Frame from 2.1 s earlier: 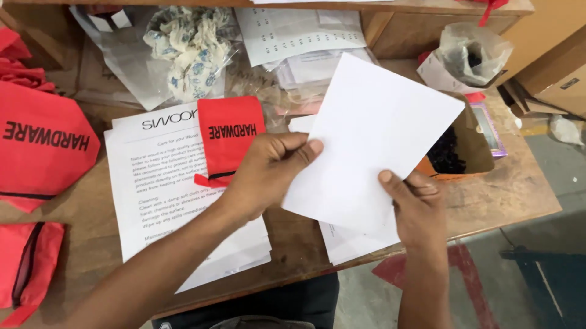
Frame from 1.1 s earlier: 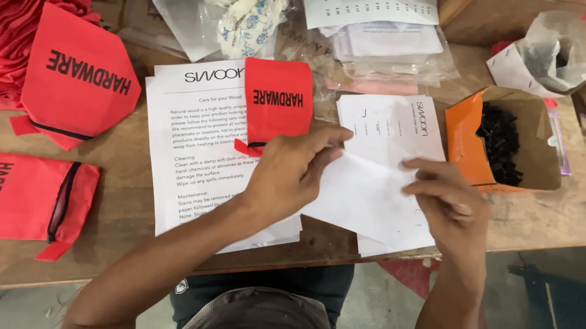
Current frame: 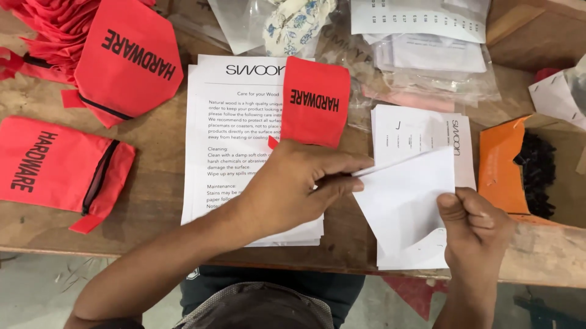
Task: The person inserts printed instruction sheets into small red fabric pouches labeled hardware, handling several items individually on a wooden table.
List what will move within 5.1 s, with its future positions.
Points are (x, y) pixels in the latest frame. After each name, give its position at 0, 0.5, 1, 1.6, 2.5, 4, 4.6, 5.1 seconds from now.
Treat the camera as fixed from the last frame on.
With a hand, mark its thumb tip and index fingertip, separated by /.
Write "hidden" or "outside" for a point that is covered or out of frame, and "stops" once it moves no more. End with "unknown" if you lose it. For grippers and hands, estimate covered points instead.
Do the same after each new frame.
folded white paper: (406, 196) (378, 211) (386, 220) (360, 219) (344, 203) (359, 193) (362, 197) (350, 213)
left hand: (357, 190)/(370, 165) (350, 192)/(361, 176) (335, 189)/(356, 186) (338, 194)/(360, 189) (342, 168)/(366, 160) (351, 164)/(363, 151) (332, 162)/(348, 160) (330, 175)/(338, 165)
right hand: (442, 196)/(442, 201) (424, 192)/(433, 177) (436, 201)/(437, 196) (411, 221)/(422, 208) (341, 240)/(346, 235) (397, 201)/(409, 170) (414, 198)/(427, 185) (413, 211)/(419, 206)

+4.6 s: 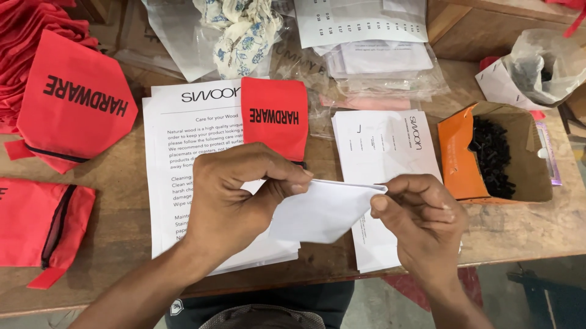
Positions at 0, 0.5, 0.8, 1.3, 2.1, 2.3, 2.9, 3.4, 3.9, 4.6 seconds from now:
folded white paper: (325, 208) (314, 226) (301, 215) (296, 246) (388, 201) (386, 209) (379, 187) (351, 147) (341, 146) (335, 138)
red HARDWARE pouch: (274, 121) (274, 121) (274, 121) (274, 121) (274, 121) (270, 118) (268, 119) (302, 121) (285, 130) (275, 147)
left hand: (290, 179)/(303, 176) (291, 191)/(296, 182) (262, 190)/(269, 181) (280, 223)/(304, 217) (316, 174)/(314, 149) (296, 180)/(301, 162) (299, 166)/(301, 158) (323, 166)/(324, 152) (325, 175)/(316, 163) (243, 229)/(234, 199)
right hand: (378, 202)/(388, 188) (375, 216)/(379, 211) (336, 219)/(339, 220) (302, 223)/(309, 222) (397, 219)/(400, 205) (409, 225)/(411, 214) (386, 212)/(447, 188) (347, 194)/(349, 179) (335, 190)/(335, 181) (337, 168)/(339, 161)

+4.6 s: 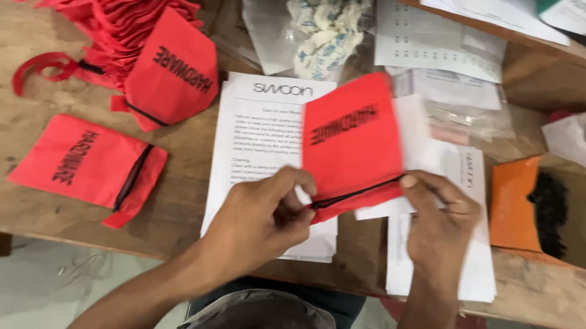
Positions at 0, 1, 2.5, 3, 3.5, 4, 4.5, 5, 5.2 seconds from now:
folded white paper: (412, 151) (343, 223) (314, 223) (302, 221) (304, 229) (291, 239) (321, 235) (333, 255) (335, 237)
red HARDWARE pouch: (353, 146) (270, 156) (265, 146) (285, 138) (278, 142) (276, 152) (299, 139) (301, 158) (328, 136)
left hand: (313, 218)/(312, 188) (281, 193)/(275, 191) (304, 176)/(300, 174) (321, 167)/(322, 161) (307, 194)/(324, 179) (276, 203)/(298, 187) (282, 189)/(270, 151) (284, 203)/(301, 169) (292, 205)/(286, 169)
right hand: (407, 181)/(410, 174) (350, 243)/(370, 219) (328, 236)/(342, 211) (319, 239)/(328, 212) (323, 226)/(326, 205) (317, 216)/(319, 201) (346, 214)/(347, 204) (361, 213)/(357, 209) (369, 212)/(368, 206)

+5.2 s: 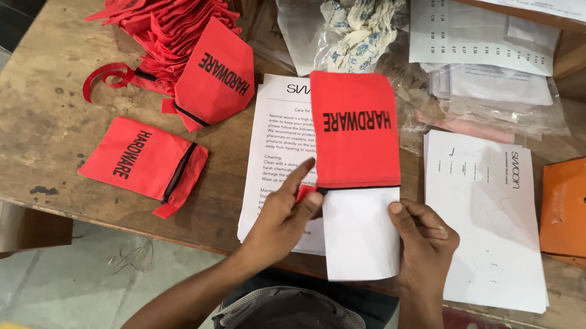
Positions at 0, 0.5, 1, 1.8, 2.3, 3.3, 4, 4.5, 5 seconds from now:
folded white paper: (362, 232) (375, 245) (374, 244) (394, 208) (415, 199) (422, 197) (433, 213) (437, 198) hidden
red HARDWARE pouch: (355, 131) (345, 144) (363, 108) (392, 96) (395, 88) (379, 105) (412, 117) (401, 117) (393, 145)
left hand: (318, 196)/(313, 163) (327, 213)/(340, 223) (380, 201)/(402, 181) (358, 173)/(371, 153) (364, 171)/(358, 136) (381, 186)/(367, 146) (385, 205)/(419, 173) (380, 204)/(418, 179) (377, 226)/(414, 196)
right hand: (397, 207)/(396, 202) (403, 200)/(398, 198) (398, 213)/(407, 208) (395, 236)/(395, 232) (420, 217)/(425, 210) (418, 204)/(425, 198) (410, 210)/(415, 199) (407, 208)/(417, 194) (425, 202)/(440, 190)

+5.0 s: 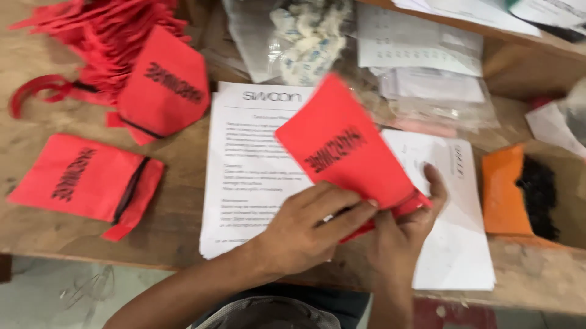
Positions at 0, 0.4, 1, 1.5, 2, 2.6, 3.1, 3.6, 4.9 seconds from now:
red HARDWARE pouch: (350, 155) (270, 161) (37, 197) (4, 171) (47, 171) stops
red HARDWARE pouch: (87, 181) (87, 181) (131, 198) (83, 175) (91, 191) stops
Swoon wood care text sheet: (267, 169) (267, 169) (267, 169) (267, 169) (267, 169) (267, 169) (270, 172) (273, 180) (281, 182)
left hand: (341, 233)/(371, 202) (268, 194)/(262, 158) (145, 205)/(97, 165) (117, 185)/(70, 154) (240, 204)/(232, 168) (278, 135)/(277, 97) (292, 121)/(292, 94) (277, 125)/(293, 127) (302, 168)/(296, 178)
right hand: (383, 206)/(395, 194) (333, 194)/(334, 181) (338, 192)/(336, 172) (341, 210)/(338, 199) (338, 226)/(341, 211) (317, 240)/(329, 215) (313, 236)/(325, 213) (320, 214)/(356, 184) (406, 292)/(419, 261)

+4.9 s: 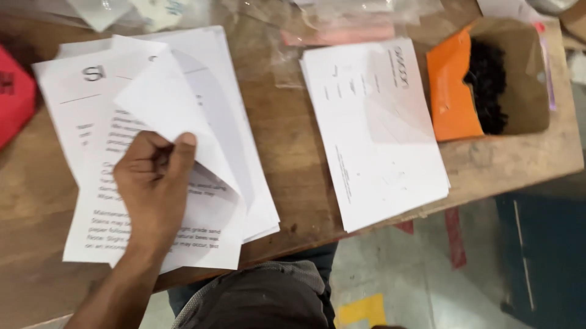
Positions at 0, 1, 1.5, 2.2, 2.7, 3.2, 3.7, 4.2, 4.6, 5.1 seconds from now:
Swoon wood care text sheet: (169, 164) (170, 164) (168, 162) (135, 194) (132, 178) (96, 246) (162, 146) (145, 111) (145, 111) (133, 112)
Swoon assembly diagram sheet: (375, 133) (371, 121) (377, 124) (244, 164) (240, 153) (199, 153) (219, 127) (199, 95) (184, 101) (177, 102)
left hand: (189, 138)/(187, 153) (193, 143)/(189, 156) (192, 143)/(188, 158) (105, 122)/(183, 109) (169, 156)/(185, 122) (100, 147)/(115, 112) (111, 108)/outside outside outside outside
right hand: (341, 264)/(351, 221) (342, 214)/(358, 196) (378, 210)/(379, 197) (176, 245)/(156, 225) (325, 152)/(345, 125) (259, 132)/(303, 79) (245, 107)/(240, 85) (242, 100)/(256, 31) (254, 100)/(252, 64) (256, 94)/(252, 64)

